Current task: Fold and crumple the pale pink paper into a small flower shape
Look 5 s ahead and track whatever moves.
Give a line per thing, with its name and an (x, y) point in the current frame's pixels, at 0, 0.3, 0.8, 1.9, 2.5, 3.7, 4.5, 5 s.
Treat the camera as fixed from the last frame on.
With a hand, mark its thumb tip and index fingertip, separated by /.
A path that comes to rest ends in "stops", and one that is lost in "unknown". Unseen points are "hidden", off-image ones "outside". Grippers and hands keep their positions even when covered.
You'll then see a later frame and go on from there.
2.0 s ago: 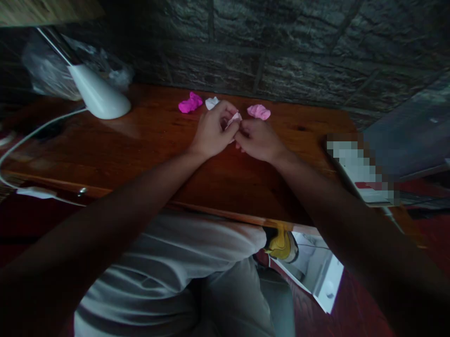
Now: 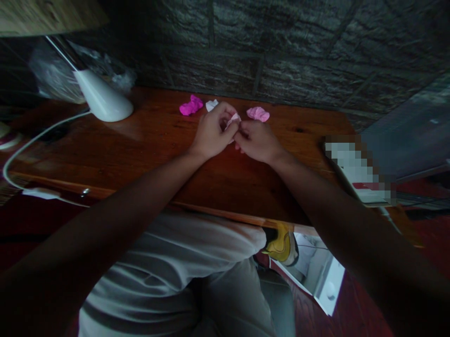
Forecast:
left hand: (239, 122)/(239, 117) (237, 116)/(237, 114) (240, 117)/(236, 117) (240, 123)/(235, 123) (240, 122)/(235, 126) (241, 121)/(239, 130) (246, 112)/(241, 129) (246, 111)/(240, 121)
right hand: (231, 133)/(229, 142) (229, 125)/(232, 139) (238, 109)/(242, 127) (232, 119)/(233, 127) (234, 115)/(232, 120) (235, 114)/(233, 117) (238, 109)/(234, 115) (236, 107)/(232, 114)

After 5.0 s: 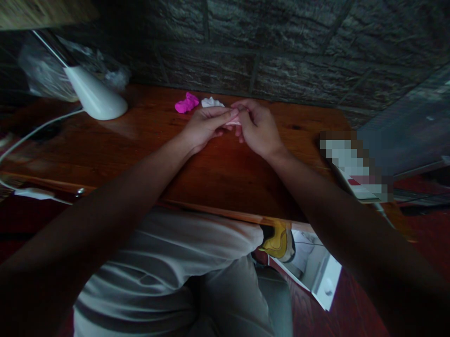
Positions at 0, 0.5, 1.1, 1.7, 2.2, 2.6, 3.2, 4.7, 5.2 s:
left hand: (241, 107)/(236, 119) (237, 105)/(234, 114) (233, 106)/(231, 114) (232, 98)/(232, 115) (236, 103)/(235, 117) stops
right hand: (231, 104)/(227, 111) (230, 104)/(225, 110) (230, 103)/(228, 109) (227, 111)/(224, 112) (228, 109)/(226, 111) (227, 110)/(226, 112) (223, 117)/(224, 116) stops

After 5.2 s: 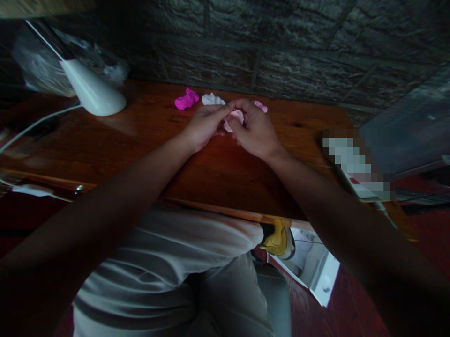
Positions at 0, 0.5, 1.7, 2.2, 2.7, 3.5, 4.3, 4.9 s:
pale pink crumpled paper: (234, 121) (234, 121) (234, 122) (234, 122) (237, 116) (241, 107) (236, 116) (237, 113)
left hand: (236, 100)/(233, 116) (233, 105)/(233, 120) (232, 105)/(233, 123) (235, 103)/(232, 123) (237, 102)/(236, 114) (238, 109)/(236, 109) (239, 124)/(235, 111) (239, 116)/(236, 112)
right hand: (224, 116)/(224, 113) (223, 118)/(223, 116) (221, 120)/(223, 116) (221, 119)/(223, 116) (227, 111)/(230, 107) unknown

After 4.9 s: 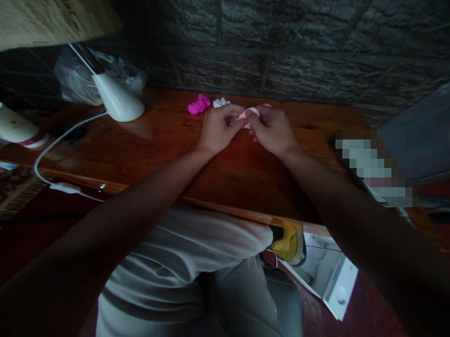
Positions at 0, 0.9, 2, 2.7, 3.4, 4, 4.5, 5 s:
pale pink crumpled paper: (248, 117) (250, 106) (242, 110) (247, 103) (247, 106) (247, 108) (242, 113) (241, 113)
left hand: (250, 119)/(247, 115) (244, 99)/(244, 109) (248, 108)/(250, 110) (252, 103)/(249, 120) (251, 110)/(249, 118) (254, 116)/(250, 121) (245, 115)/(249, 118) (245, 113)/(250, 117)
right hand: (241, 110)/(245, 120) (245, 101)/(247, 115) (239, 111)/(244, 126) (245, 100)/(250, 120) (244, 101)/(250, 123) (246, 104)/(251, 125) (235, 111)/(242, 128) (235, 109)/(238, 127)

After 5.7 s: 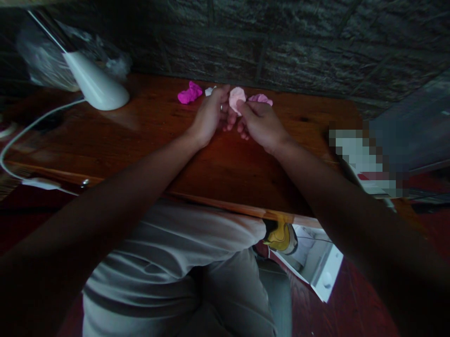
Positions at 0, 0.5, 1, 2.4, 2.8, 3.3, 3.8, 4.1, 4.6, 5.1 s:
left hand: (232, 81)/(236, 109) (239, 98)/(241, 111) (240, 98)/(238, 113) (244, 96)/(242, 112) (242, 94)/(239, 112) (242, 94)/(239, 120) (236, 98)/(241, 118) (236, 99)/(239, 120) stops
right hand: (231, 96)/(232, 121) (230, 99)/(233, 122) (228, 101)/(231, 124) (235, 102)/(236, 122) (241, 101)/(240, 115) (241, 98)/(236, 110) (235, 96)/(233, 107) (234, 99)/(233, 110) (230, 104)/(230, 111) (227, 104)/(232, 116)

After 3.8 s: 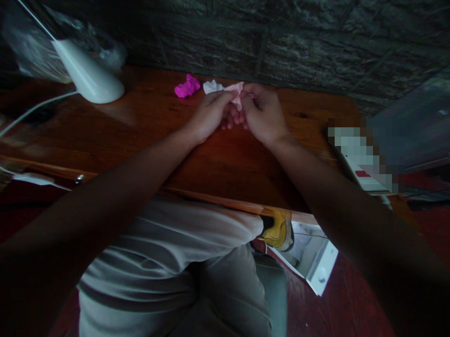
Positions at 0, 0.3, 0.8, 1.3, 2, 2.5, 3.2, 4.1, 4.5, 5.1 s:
right hand: (234, 90)/(232, 101) (233, 93)/(232, 105) (228, 98)/(228, 106) (226, 98)/(230, 110) (228, 97)/(232, 111) (224, 103)/(232, 115) (229, 91)/(233, 110) (230, 83)/(236, 105) (232, 81)/(237, 106) (232, 86)/(238, 107)

